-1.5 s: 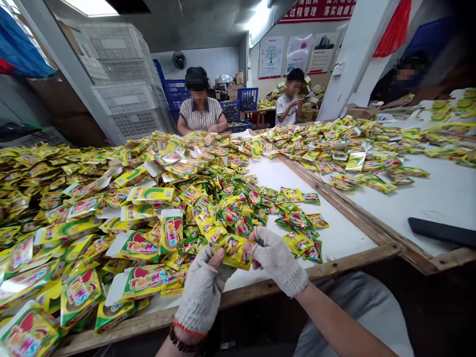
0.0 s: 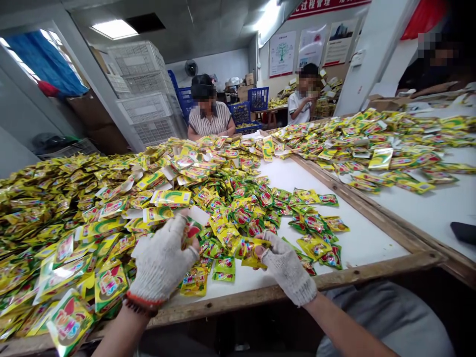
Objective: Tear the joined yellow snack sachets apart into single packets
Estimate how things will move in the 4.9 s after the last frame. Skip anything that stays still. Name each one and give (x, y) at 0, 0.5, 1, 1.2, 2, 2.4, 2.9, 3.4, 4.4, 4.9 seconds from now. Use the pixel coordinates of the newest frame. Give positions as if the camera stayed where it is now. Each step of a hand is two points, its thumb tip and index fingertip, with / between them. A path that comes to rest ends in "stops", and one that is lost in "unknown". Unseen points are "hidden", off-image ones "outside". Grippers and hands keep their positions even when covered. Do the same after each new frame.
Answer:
yellow snack sachets: (253, 252) (256, 255) (262, 249) (260, 257) (245, 251) hidden hidden hidden hidden hidden
yellow-green snack carton: (193, 230) (230, 261) (229, 259) (237, 267) (236, 261) (240, 269) (324, 163) hidden hidden hidden
green and yellow snack sachets: hidden hidden hidden hidden hidden hidden hidden (240, 208) (252, 246) (255, 244)
left hand: (194, 237)/(187, 213) (223, 273)/(229, 241) (224, 271)/(225, 245) (231, 277)/(234, 245) (234, 271)/(233, 243) (243, 274)/(235, 251) (222, 228)/(218, 223) (214, 225)/(207, 230) (183, 238)/(172, 229) (154, 253)/(163, 229)
right hand: (253, 244)/(251, 240) (253, 247)/(252, 245) (261, 240)/(257, 238) (258, 247)/(256, 246) (253, 252)/(247, 252) (253, 269)/(256, 276) (323, 199)/(309, 197) (244, 217)/(250, 216) (244, 244)/(247, 239) (248, 243)/(249, 236)

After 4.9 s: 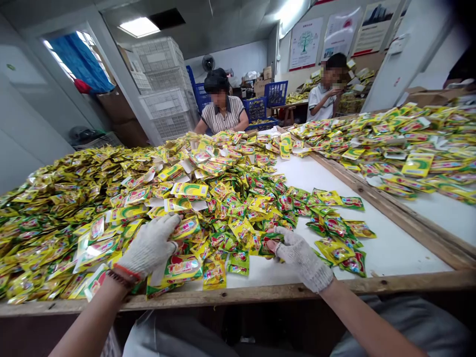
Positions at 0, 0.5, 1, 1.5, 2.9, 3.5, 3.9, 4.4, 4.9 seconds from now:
green and yellow snack sachets: (272, 242) (266, 247) (277, 248) (265, 252) hidden hidden hidden hidden hidden
yellow-green snack carton: (184, 229) (236, 232) (240, 256) (249, 261) hidden hidden hidden hidden hidden
green and yellow snack sachets: hidden hidden hidden hidden (271, 233) (258, 251) (258, 261) (262, 260) (264, 263)
yellow-green snack carton: (183, 267) (183, 267) (183, 267) (183, 267) (183, 267) (183, 267) (183, 267) (183, 241) (230, 264)
left hand: (176, 240)/(184, 218) (228, 241)/(212, 222) (224, 267)/(230, 242) (239, 267)/(238, 246) (240, 229)/(236, 227) (248, 242)/(246, 240) (252, 260)/(248, 255) (196, 254)/(184, 226) (229, 273)/(226, 228)
right hand: (266, 240)/(265, 233) (261, 249)/(255, 239) (275, 241)/(273, 237) (267, 253)/(262, 248) (276, 233)/(276, 224) (263, 249)/(272, 249) (259, 256)/(257, 246) (260, 257)/(257, 245) (261, 256)/(256, 253)

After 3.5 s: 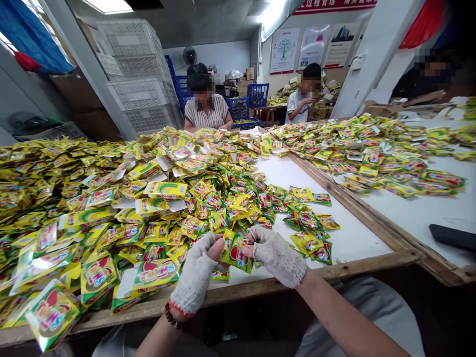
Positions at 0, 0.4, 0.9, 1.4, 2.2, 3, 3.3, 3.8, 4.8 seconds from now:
green and yellow snack sachets: (237, 250) (237, 260) (241, 259) (242, 261) (247, 256) (245, 253) hidden hidden hidden
yellow-green snack carton: (155, 275) (155, 275) (154, 246) (207, 266) (224, 264) (231, 264) (236, 262) (237, 261) (232, 253)
left hand: (226, 242)/(225, 240) (230, 260)/(227, 255) (170, 259)/(156, 229) (207, 275)/(203, 229) (219, 273)/(215, 252) (223, 274)/(223, 250) (224, 272)/(226, 244) (224, 271)/(229, 245) (222, 267)/(226, 243)
right hand: (241, 248)/(250, 247) (237, 255)/(236, 245) (238, 256)/(236, 244) (238, 255)/(234, 252) (244, 249)/(243, 248) (245, 255)/(240, 244) (250, 252)/(255, 261) (248, 262)/(252, 266) (235, 264)/(232, 263)

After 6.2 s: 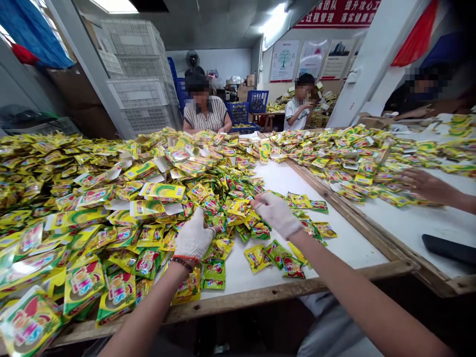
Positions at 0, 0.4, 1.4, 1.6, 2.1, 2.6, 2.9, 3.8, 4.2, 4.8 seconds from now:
yellow snack sachets: (239, 209) (237, 213) (236, 230) (241, 228) (247, 240) (246, 253) (243, 253) hidden hidden hidden
yellow-green snack carton: (164, 191) (164, 191) (169, 184) (203, 205) (218, 250) (226, 261) (227, 260) (233, 259) (230, 264) (261, 223)
left hand: (219, 225)/(207, 218) (211, 225)/(207, 228) (176, 194)/(175, 188) (199, 210)/(195, 208) (217, 258)/(214, 238) (222, 272)/(221, 247) (215, 272)/(220, 248) (220, 270)/(224, 245) (234, 265)/(227, 255) (241, 229)/(233, 219)
right hand: (254, 200)/(256, 202) (239, 214)/(243, 211) (235, 227)/(232, 222) (240, 223)/(235, 217) (245, 234)/(241, 230) (245, 246)/(243, 245) (247, 251)/(242, 249) (243, 267)/(246, 273) (241, 268)/(247, 274) (278, 222)/(277, 224)

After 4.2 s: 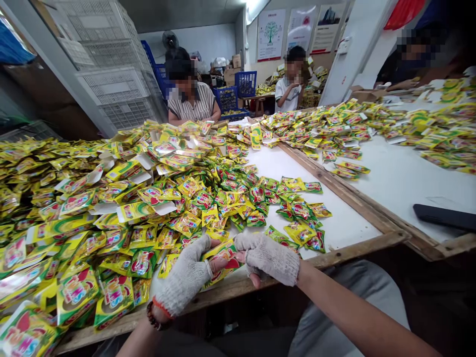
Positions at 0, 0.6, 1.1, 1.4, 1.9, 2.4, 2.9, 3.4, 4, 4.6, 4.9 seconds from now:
yellow-green snack carton: (222, 258) (252, 212) (394, 144) stops
green and yellow snack sachets: hidden hidden (257, 193) (257, 203) (232, 227) (233, 239) (236, 233) (242, 224) (243, 219) (238, 240) (245, 246)
yellow-green snack carton: (158, 194) (158, 194) (158, 194) (158, 194) (158, 194) (158, 194) (155, 196) (202, 226) (208, 232) (224, 251) (230, 254)
left hand: (228, 257)/(222, 247) (232, 220)/(225, 210) (238, 193)/(228, 198) (229, 207)/(224, 206) (222, 224)/(220, 221) (235, 241)/(229, 231) (183, 215)/(183, 202) (198, 236)/(202, 208) (206, 245)/(202, 226) (219, 265)/(216, 239) (220, 266)/(220, 240)
right hand: (236, 258)/(243, 264) (271, 209)/(270, 210) (256, 195)/(264, 194) (255, 203)/(256, 197) (238, 225)/(234, 224) (237, 236)/(237, 229) (231, 228)/(232, 227) (240, 220)/(239, 215) (243, 215)/(241, 210) (238, 235)/(239, 236) (245, 239)/(245, 240)

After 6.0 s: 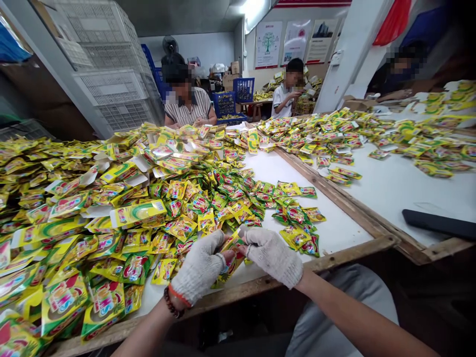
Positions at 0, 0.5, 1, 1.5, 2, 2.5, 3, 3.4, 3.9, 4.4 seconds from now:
yellow-green snack carton: (232, 250) (378, 122) hidden hidden hidden hidden hidden hidden hidden hidden
yellow snack sachets: hidden hidden (246, 214) (227, 244) (230, 236) (236, 231) (232, 236) (240, 277) (241, 245) (239, 247)
yellow-green snack carton: (139, 213) (139, 213) (139, 213) (139, 213) (139, 213) (147, 201) (200, 234) (210, 286) (215, 261) (224, 258)
left hand: (237, 249)/(233, 250) (221, 198)/(214, 193) (214, 224)/(210, 225) (214, 242)/(223, 241) (225, 241)/(221, 239) (156, 213)/(143, 193) (185, 231)/(200, 233) (205, 307)/(212, 261) (216, 269)/(208, 250) (221, 267)/(217, 244)
right hand: (239, 246)/(249, 253) (269, 188)/(267, 187) (245, 222)/(248, 219) (234, 243)/(235, 243) (228, 236)/(228, 228) (232, 227)/(233, 218) (229, 241)/(226, 235) (242, 271)/(232, 270) (237, 242)/(240, 236) (239, 243)/(239, 244)

